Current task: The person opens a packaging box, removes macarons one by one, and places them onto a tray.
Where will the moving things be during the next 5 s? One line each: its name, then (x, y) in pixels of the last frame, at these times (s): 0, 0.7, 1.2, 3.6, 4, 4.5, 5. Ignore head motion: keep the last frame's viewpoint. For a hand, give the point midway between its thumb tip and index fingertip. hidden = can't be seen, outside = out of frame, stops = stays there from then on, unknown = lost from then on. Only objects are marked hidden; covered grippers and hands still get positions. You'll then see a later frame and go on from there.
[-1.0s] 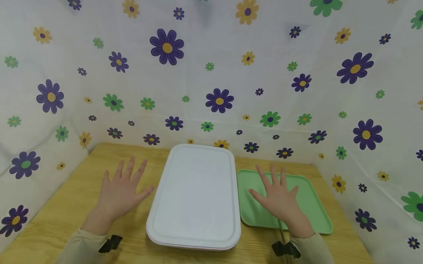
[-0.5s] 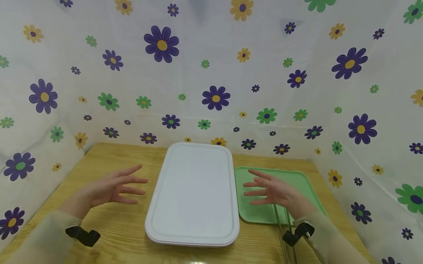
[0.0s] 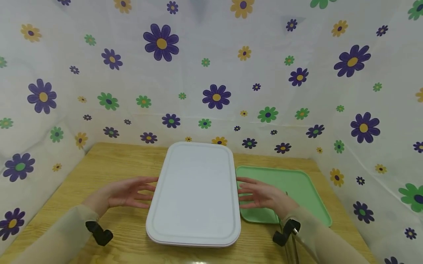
white box lid: (196, 191) (196, 191) (196, 189) (91, 188) (99, 190) stops
right hand: (238, 180) (237, 182) (237, 182) (144, 173) (147, 172) (153, 163) (208, 153)

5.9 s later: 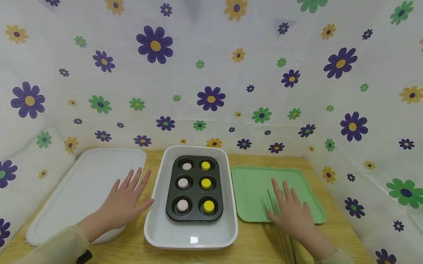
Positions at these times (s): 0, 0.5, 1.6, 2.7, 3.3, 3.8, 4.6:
metal tongs: (286, 242) (286, 242) (270, 195) (212, 181) (206, 186) stops
right hand: (269, 195) (277, 212) (265, 193) (216, 179) (208, 186) (205, 188) (204, 190)

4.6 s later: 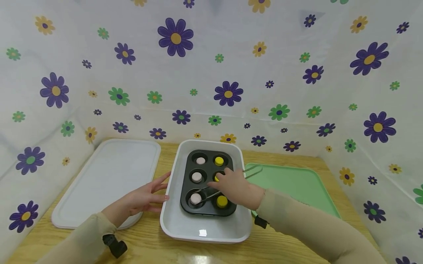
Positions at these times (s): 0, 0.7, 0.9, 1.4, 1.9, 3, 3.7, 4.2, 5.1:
metal tongs: (225, 184) (242, 176) (255, 173) (286, 174) (297, 178) (293, 179) (278, 164) (258, 167) (229, 171)
pink macaron: (196, 198) (205, 180) (215, 171) (247, 165) (260, 168) (258, 173) stops
right hand: (218, 185) (237, 175) (249, 171) (278, 169) (287, 171) (284, 171) (268, 163) (252, 168) (225, 173)

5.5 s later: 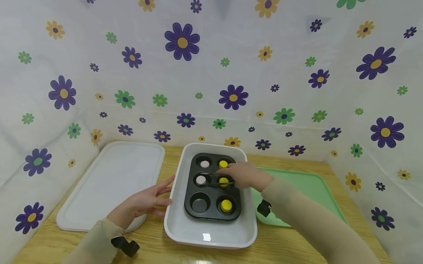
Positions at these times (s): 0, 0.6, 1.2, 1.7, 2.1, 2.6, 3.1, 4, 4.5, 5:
metal tongs: (233, 177) (232, 176) (233, 177) (241, 173) (260, 172) (294, 177) (318, 186) (321, 188) (321, 184) (297, 163)
pink macaron: (201, 180) (201, 180) (200, 179) (206, 174) (222, 170) (252, 172) (277, 173) (283, 177) stops
right hand: (227, 178) (225, 177) (225, 175) (235, 171) (253, 170) (284, 174) (305, 180) (310, 182) (309, 177) (285, 161)

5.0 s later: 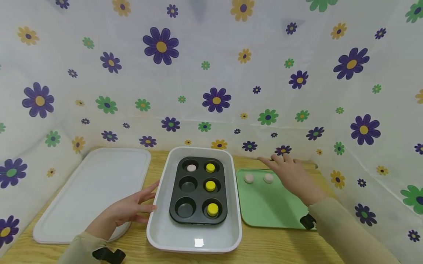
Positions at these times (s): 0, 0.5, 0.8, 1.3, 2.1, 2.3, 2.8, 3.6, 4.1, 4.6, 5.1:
metal tongs: (281, 163) (241, 152) (227, 152) (215, 149) (212, 148) (213, 149) (218, 148) (243, 150) (271, 157) (297, 169) (327, 174)
pink macaron: (192, 168) (192, 168) (192, 168) (192, 168) (192, 168) (191, 168) (192, 165) (211, 167) (236, 174) (261, 182) (287, 181)
right hand: (269, 162) (235, 153) (224, 152) (210, 151) (207, 154) (208, 154) (212, 151) (237, 152) (263, 160) (287, 170) (314, 175)

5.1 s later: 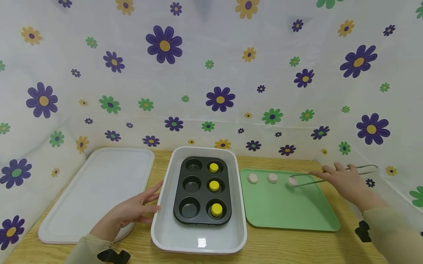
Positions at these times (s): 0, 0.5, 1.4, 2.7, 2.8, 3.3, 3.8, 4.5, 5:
metal tongs: (332, 175) (333, 175) (320, 162) (234, 182) (233, 182) (234, 182) (242, 176) (275, 170) (290, 174)
yellow macaron: (216, 210) (216, 210) (216, 210) (216, 210) (216, 210) (217, 210) (220, 203) (243, 192) (257, 193)
right hand: (319, 175) (317, 175) (305, 162) (230, 185) (230, 185) (231, 189) (237, 182) (266, 174) (280, 177)

